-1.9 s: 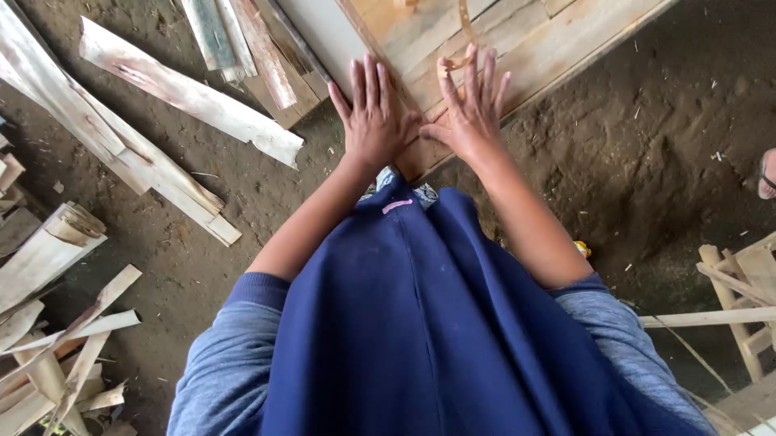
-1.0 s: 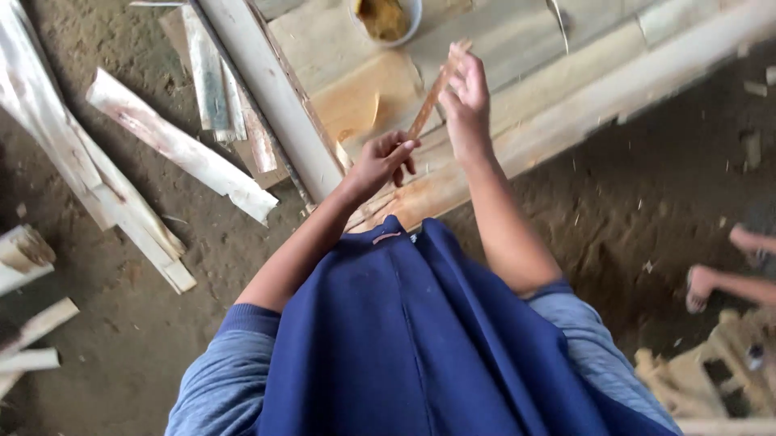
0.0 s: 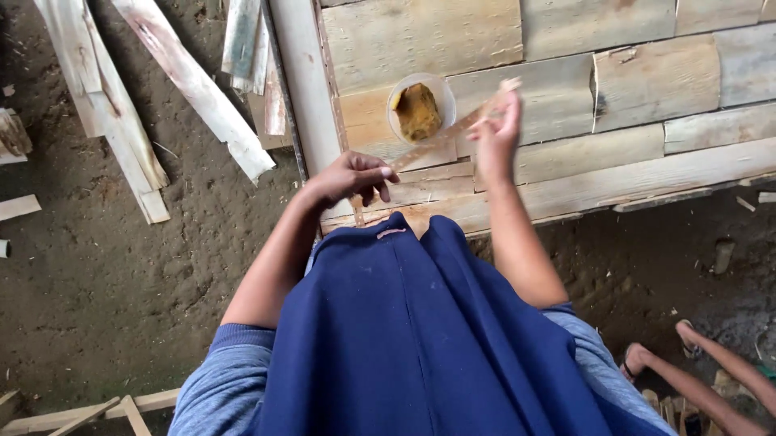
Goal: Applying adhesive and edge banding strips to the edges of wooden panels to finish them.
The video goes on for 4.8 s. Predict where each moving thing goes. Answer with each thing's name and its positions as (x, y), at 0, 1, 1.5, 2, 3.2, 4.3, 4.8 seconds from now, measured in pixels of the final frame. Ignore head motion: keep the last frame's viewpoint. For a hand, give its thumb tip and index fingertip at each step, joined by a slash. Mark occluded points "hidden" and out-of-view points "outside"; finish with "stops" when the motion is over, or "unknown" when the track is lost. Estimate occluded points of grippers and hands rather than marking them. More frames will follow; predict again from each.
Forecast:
perforated brown tape strip: (436, 140) (441, 93) (394, 117) (338, 194) (302, 261) (336, 218) (336, 221)
left hand: (390, 175)/(398, 182) (396, 128)/(397, 143) (377, 104)/(383, 123) (324, 194)/(342, 183) (274, 256)/(285, 238) (326, 247)/(334, 219) (325, 247)/(332, 218)
right hand: (486, 121)/(505, 92) (427, 140)/(399, 108) (417, 147)/(400, 114) (431, 144)/(415, 116) (332, 224)/(336, 231) (342, 223)/(344, 225) (342, 220)/(347, 219)

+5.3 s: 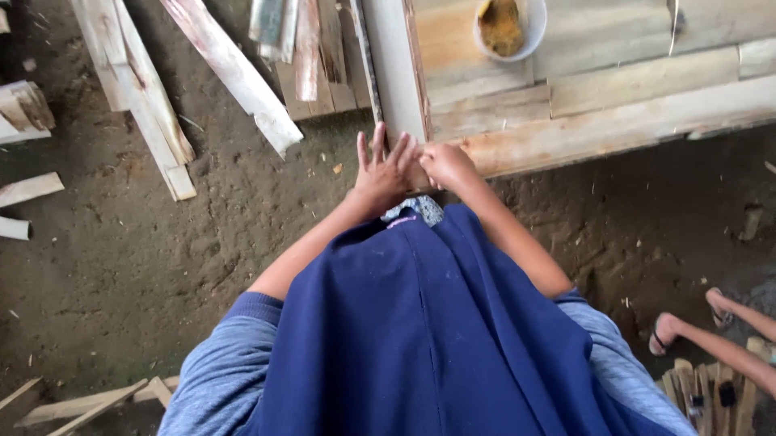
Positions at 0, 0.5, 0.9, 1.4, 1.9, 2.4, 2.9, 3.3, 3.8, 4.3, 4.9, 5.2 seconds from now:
perforated brown tape strip: (417, 154) (416, 159) (417, 160) (426, 158) (421, 156) (406, 160) (406, 153) (395, 165) (389, 179) (396, 165) (368, 151) (347, 164)
left hand: (407, 181)/(416, 142) (403, 178)/(416, 148) (406, 182)/(417, 152) (407, 187)/(415, 146) (423, 185)/(418, 157) (394, 178)/(395, 172) (399, 178)/(407, 169) (397, 175)/(401, 177) (394, 182)/(384, 180) (397, 190)/(402, 168) (396, 189)/(403, 167) (391, 185)/(401, 175)
right hand: (421, 159)/(426, 173) (418, 157)/(422, 172) (420, 158)/(421, 172) (435, 149)/(431, 159) (423, 139)/(419, 139) (415, 138)/(418, 137) (412, 134)/(428, 128) (402, 104)/(399, 103) (391, 101)/(391, 102) (420, 100)/(418, 90) (416, 132)/(436, 116) (399, 157)/(421, 112)

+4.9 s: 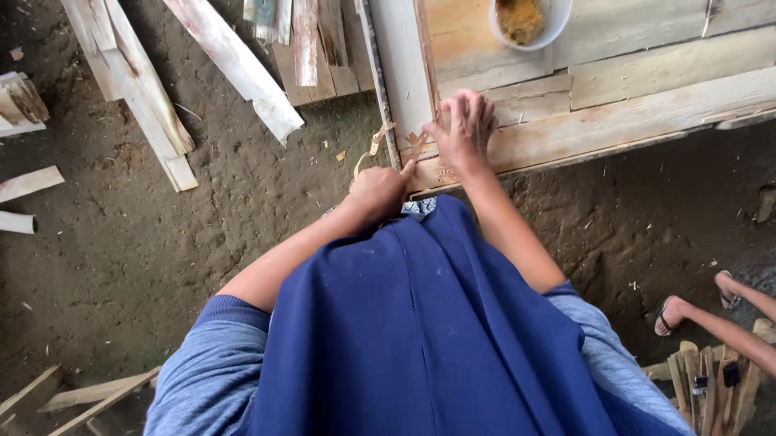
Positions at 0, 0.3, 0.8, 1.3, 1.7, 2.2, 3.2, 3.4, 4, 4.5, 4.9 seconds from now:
clear plastic cup with yellow-brown sponge: (530, 18) (530, 18) (530, 18) (530, 18) (530, 18) (530, 18) (530, 18) (530, 18) outside (492, 1) (492, 1)
perforated brown tape strip: (373, 148) (353, 164) (414, 148) (473, 95) (547, 53) (614, 66) outside outside outside outside outside
left hand: (404, 188)/(411, 164) (399, 186)/(409, 174) (402, 164)/(406, 120) (478, 117)/(473, 61) (555, 32)/outside (611, 27)/outside (509, 34)/(508, 58) (502, 34)/(501, 53) outside (598, 19)/(607, 2) (587, 36)/(585, 19)
right hand: (424, 127)/(447, 110) (406, 153)/(430, 105) (408, 155)/(428, 114) (465, 143)/(458, 137) (552, 86)/(546, 92) (625, 11)/outside outside (564, 8)/outside (522, 55)/(496, 21) outside outside

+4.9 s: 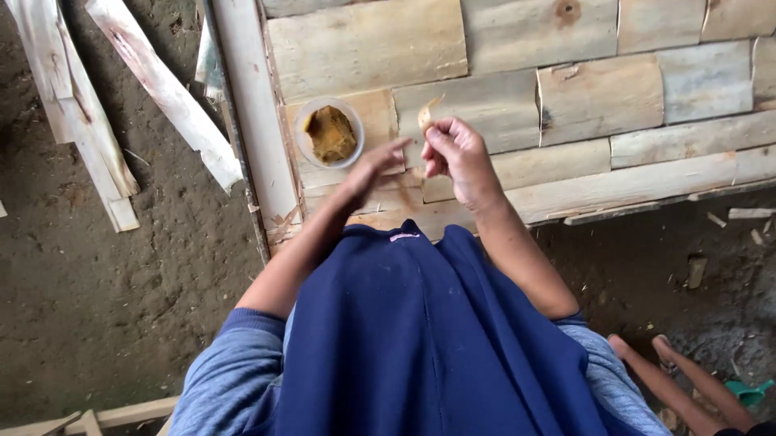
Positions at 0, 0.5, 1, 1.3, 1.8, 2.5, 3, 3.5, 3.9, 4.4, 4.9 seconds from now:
perforated brown tape strip: (424, 121) (414, 148) (413, 134) (407, 134) (405, 134) (403, 133) (405, 142) (409, 152) (409, 154) (409, 163) (409, 171)
left hand: (402, 153)/(410, 136) (404, 118)/(416, 122) (408, 80)/(407, 83) (396, 78)/(399, 81) (393, 77)/(390, 82) (391, 80)/(382, 75) (397, 110)/(398, 84) (403, 117)/(400, 86) (409, 125)/(401, 87) (411, 142)/(409, 103) (410, 159)/(413, 127)
right hand: (430, 129)/(429, 130) (423, 165)/(422, 166) (417, 178)/(417, 184) (410, 172)/(409, 184) (407, 168)/(404, 177) (404, 166)/(404, 177) (404, 165)/(404, 175) (410, 175)/(407, 185) (409, 177)/(409, 192) stops

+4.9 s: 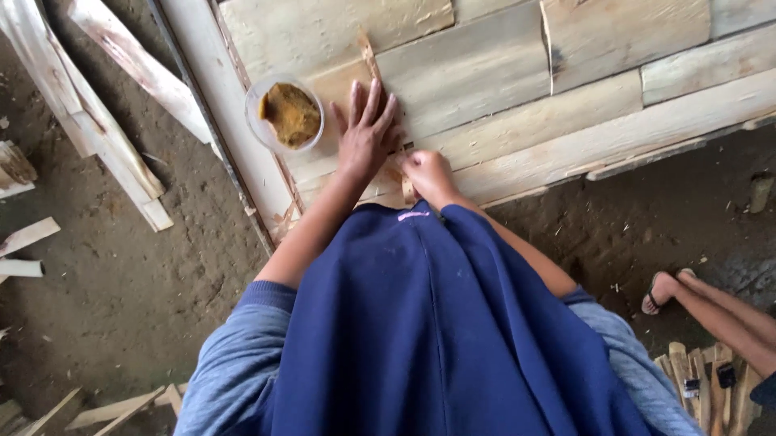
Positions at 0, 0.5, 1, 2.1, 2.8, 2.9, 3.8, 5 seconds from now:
perforated brown tape strip: (399, 148) (402, 159) (400, 158) (401, 164) (407, 163) (407, 161) outside outside
left hand: (399, 134)/(396, 98) (392, 130)/(394, 96) (386, 165)/(396, 96) (399, 162)/(398, 96) (412, 163)/(398, 93) stops
right hand: (402, 161)/(406, 173) (419, 160)/(421, 150) (418, 158)/(414, 146) (408, 170)/(416, 185) (405, 166)/(412, 181) (406, 167)/(412, 179) (427, 53)/(444, 24) (337, 2)/outside

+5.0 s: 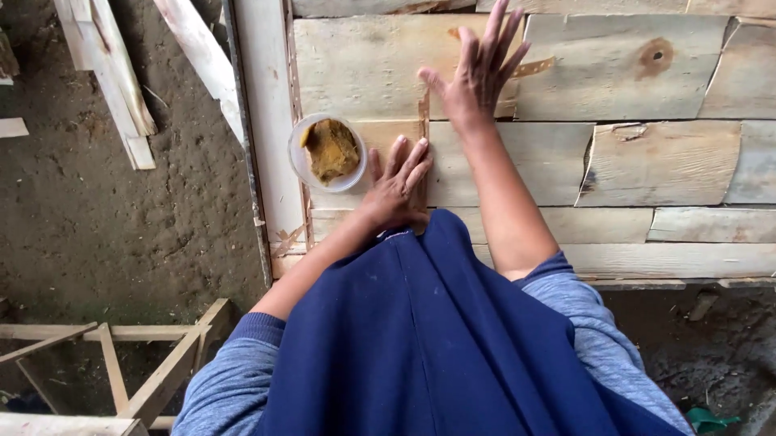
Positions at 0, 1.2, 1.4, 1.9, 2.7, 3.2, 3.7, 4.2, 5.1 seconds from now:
perforated brown tape strip: (524, 68) (467, 176) (431, 220) (354, 177) (294, 174) (286, 214) (427, 245) (432, 238) (433, 266)
left hand: (429, 223)/(429, 157) (418, 211)/(434, 161) (420, 233)/(446, 182) (323, 218)/(326, 216) (277, 188)/(269, 178) (283, 261)/(277, 242) (415, 254)/(410, 237) (403, 234)/(417, 220) (438, 232)/(442, 211)
right hand: (418, 73)/(453, 34) (412, 245)/(439, 209) (437, 239)/(429, 226) (400, 162)/(390, 141) (327, 193)/(297, 164) (322, 199)/(313, 225) (425, 250)/(418, 249) (431, 254)/(425, 258) (427, 257)/(424, 265)

